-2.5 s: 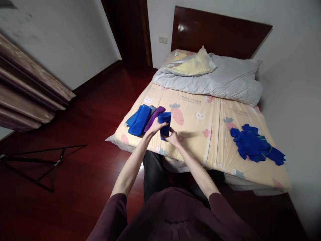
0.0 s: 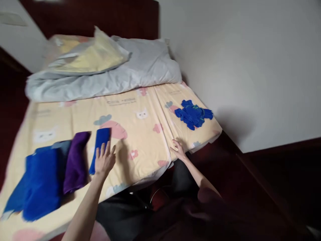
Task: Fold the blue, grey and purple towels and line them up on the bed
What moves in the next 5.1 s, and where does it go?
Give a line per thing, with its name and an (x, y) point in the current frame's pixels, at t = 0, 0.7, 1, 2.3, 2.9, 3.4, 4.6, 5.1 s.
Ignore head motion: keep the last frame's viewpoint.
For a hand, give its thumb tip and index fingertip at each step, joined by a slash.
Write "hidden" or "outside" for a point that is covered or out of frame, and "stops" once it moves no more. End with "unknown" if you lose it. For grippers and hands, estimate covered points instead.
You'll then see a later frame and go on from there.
small folded blue towel: (101, 149) (88, 149) stops
long blue towel: (190, 116) (189, 115) (192, 113) (152, 183) (144, 218) outside (150, 211) (160, 168)
right hand: (170, 148)/(171, 140) (194, 123)/(194, 120) (193, 123)/(191, 123) (166, 164)/(162, 165) (186, 159)/(188, 160) (196, 196)/(196, 195) (219, 144)/(217, 143) (202, 118)/(203, 118)

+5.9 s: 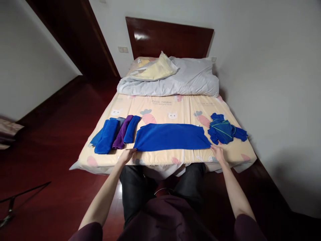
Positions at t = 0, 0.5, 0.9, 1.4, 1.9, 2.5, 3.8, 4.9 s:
left hand: (134, 151)/(137, 151) (134, 156)/(137, 156) (136, 153)/(139, 153) (160, 149)/(161, 142) (160, 149)/(161, 141) (152, 148)/(153, 141) (148, 134)/(147, 129) (144, 133)/(144, 127)
right hand: (212, 148)/(210, 149) (210, 154)/(207, 154) (202, 152)/(201, 152) (160, 149)/(159, 142) (179, 145)/(180, 139) (201, 144)/(204, 140) (201, 144)/(204, 138) (182, 135)/(182, 130)

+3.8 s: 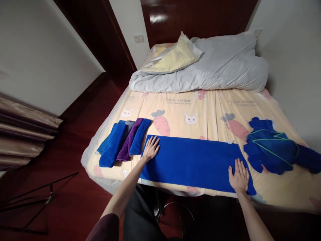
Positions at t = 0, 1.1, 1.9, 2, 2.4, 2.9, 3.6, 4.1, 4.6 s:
long blue towel: (195, 163) (195, 163) (195, 163) (195, 163) (195, 163) (195, 163) (195, 163) (186, 160) (185, 170)
left hand: (158, 144)/(158, 137) (154, 143)/(154, 135) (155, 144)/(155, 134) (154, 144)/(155, 134) (154, 151)/(153, 142) (148, 191)/(146, 178) (192, 190)/(192, 186) (191, 185)/(191, 184) (190, 189)/(190, 193)
right hand: (231, 168)/(237, 159) (203, 150)/(204, 143) (210, 151)/(210, 144) (216, 151)/(215, 144) (226, 166)/(225, 155) (234, 165)/(230, 157) (189, 141)/(187, 139) (189, 137)/(188, 137) (193, 134)/(192, 134)

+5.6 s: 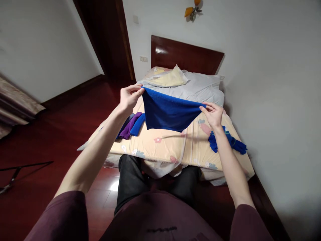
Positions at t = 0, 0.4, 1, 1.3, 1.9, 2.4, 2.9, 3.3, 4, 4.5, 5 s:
long blue towel: (171, 112) (171, 131) (167, 118) (165, 120) (165, 135) (165, 137) (165, 143) (164, 143) (163, 144) stops
left hand: (144, 87)/(142, 90) (145, 110)/(142, 112) (152, 102)/(150, 103) (148, 124)/(147, 126) (148, 144)/(146, 147) (150, 148)/(148, 151) (145, 157)/(142, 159) (147, 154)/(144, 158) (153, 130)/(151, 133) (155, 126)/(153, 128) (154, 126)/(153, 126)
right hand: (199, 107)/(202, 104) (204, 126)/(206, 123) (190, 116)/(194, 115) (184, 135)/(185, 135) (179, 149)/(182, 151) (176, 152)/(180, 153) (178, 161)/(182, 162) (177, 158)/(181, 158) (176, 135)/(179, 136) (177, 129)/(178, 132) unknown

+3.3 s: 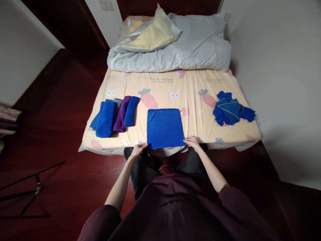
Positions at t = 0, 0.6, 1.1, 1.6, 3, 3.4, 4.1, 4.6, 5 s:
left hand: (149, 144)/(148, 147) (150, 115)/(148, 119) (151, 110)/(149, 112) (149, 109)/(148, 110) (162, 114)/(161, 109) (161, 123)/(159, 117) (146, 149)/(146, 144) (151, 141)/(150, 141) (151, 139)/(150, 143)
right hand: (183, 141)/(186, 140) (177, 115)/(180, 115) (176, 108)/(178, 111) unknown

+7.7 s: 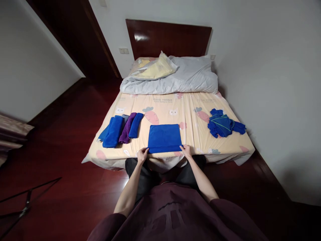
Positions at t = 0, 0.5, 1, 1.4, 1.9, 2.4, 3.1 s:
left hand: (149, 148)/(148, 149) (149, 147)/(149, 149) (159, 153)/(161, 149) (156, 152)/(161, 146) (153, 154)/(159, 150) (151, 147)/(151, 145) (149, 146)/(149, 146)
right hand: (179, 145)/(181, 147) (180, 146)/(182, 148) (173, 152)/(170, 148) (174, 151)/(170, 146) (178, 153)/(172, 149) (177, 145)/(178, 144) (180, 144)/(181, 147)

